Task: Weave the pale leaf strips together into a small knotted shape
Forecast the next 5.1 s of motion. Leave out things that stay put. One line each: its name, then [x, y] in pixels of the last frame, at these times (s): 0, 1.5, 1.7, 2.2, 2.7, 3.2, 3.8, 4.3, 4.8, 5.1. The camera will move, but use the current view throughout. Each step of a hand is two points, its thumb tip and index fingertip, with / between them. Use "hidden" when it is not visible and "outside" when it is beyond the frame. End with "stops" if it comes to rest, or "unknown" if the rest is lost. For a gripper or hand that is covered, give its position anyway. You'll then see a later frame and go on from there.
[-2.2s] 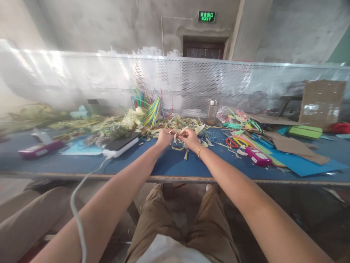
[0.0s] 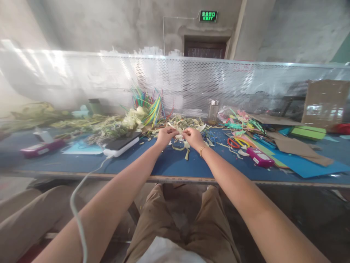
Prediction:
right hand: [182, 134]/[183, 135] [183, 132]/[184, 134] [183, 133]/[184, 134] [179, 136]/[178, 134] [183, 130]/[184, 132] [183, 130]/[184, 133] [181, 130]/[183, 132] [183, 132]/[180, 126] [180, 130]/[181, 132] [181, 130]/[183, 134]

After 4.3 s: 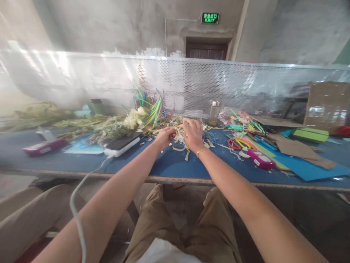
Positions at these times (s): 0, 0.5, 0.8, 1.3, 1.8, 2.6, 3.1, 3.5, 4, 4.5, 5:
left hand: [177, 131]/[175, 131] [180, 132]/[177, 131] [182, 134]/[180, 132] [182, 134]/[179, 133] [179, 133]/[175, 131] [181, 138]/[178, 133] [180, 136]/[181, 133] [182, 134]/[180, 132] [180, 131]/[178, 131] stops
right hand: [183, 133]/[180, 127] [180, 131]/[182, 133] [182, 131]/[184, 134] [182, 132]/[182, 132] [186, 131]/[183, 134] [180, 136]/[180, 136] [183, 132]/[183, 132] [183, 132]/[183, 133] [182, 130]/[183, 133] [181, 134]/[178, 131] [180, 131]/[180, 132]

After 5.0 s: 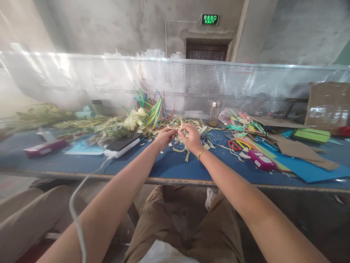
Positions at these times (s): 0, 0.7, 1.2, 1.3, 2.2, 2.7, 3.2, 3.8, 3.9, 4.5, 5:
left hand: [179, 131]/[177, 131] [180, 132]/[176, 131] [182, 135]/[181, 134] [182, 135]/[181, 135] [183, 138]/[180, 138] [182, 135]/[179, 136] [182, 139]/[178, 143] [184, 136]/[183, 136] [185, 137]/[182, 138] [182, 134]/[181, 137] [181, 132]/[179, 135]
right hand: [180, 132]/[180, 133] [179, 133]/[179, 137] [182, 133]/[184, 135] [181, 133]/[183, 133] [192, 126]/[192, 129] [181, 137]/[182, 138] [183, 134]/[183, 132] [183, 133]/[185, 134] [183, 133]/[185, 135] [186, 128]/[185, 137] [183, 133]/[183, 135]

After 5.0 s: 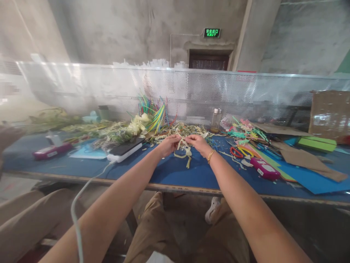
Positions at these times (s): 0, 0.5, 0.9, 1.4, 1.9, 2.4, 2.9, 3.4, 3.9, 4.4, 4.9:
left hand: [182, 138]/[181, 141] [183, 141]/[185, 145] [183, 141]/[185, 143] [183, 139]/[180, 140] [181, 137]/[179, 139] [182, 138]/[180, 140] [183, 140]/[179, 144] [185, 142]/[183, 146] [186, 146]/[183, 146] [186, 149]/[185, 148] [186, 145]/[186, 141]
right hand: [185, 140]/[184, 141] [187, 138]/[188, 139] [190, 135]/[192, 136] [181, 142]/[184, 143] [181, 145]/[184, 147] [185, 139]/[186, 139] [185, 142]/[187, 144] [186, 140]/[186, 142] [185, 140]/[187, 143] [183, 142]/[182, 142] [188, 135]/[191, 136]

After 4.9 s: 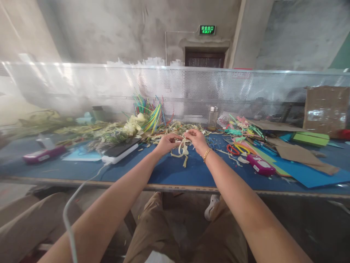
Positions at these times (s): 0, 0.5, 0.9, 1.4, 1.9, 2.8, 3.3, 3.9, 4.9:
right hand: [184, 134]/[187, 135] [181, 134]/[185, 135] [184, 132]/[188, 134] [184, 132]/[188, 135] [185, 132]/[189, 134] [181, 140]/[182, 141] [185, 136]/[185, 137] [181, 138]/[183, 140] [184, 136]/[184, 139]

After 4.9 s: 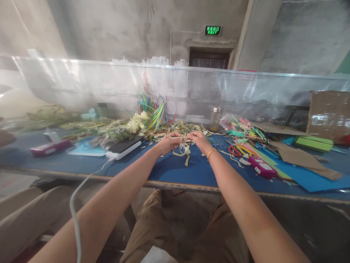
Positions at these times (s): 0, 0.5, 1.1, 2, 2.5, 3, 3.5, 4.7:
left hand: [183, 142]/[181, 139] [184, 146]/[182, 141] [185, 146]/[180, 141] [184, 143]/[182, 143] [181, 138]/[181, 134] [178, 135]/[178, 134] [181, 137]/[181, 140] [182, 138]/[182, 139]

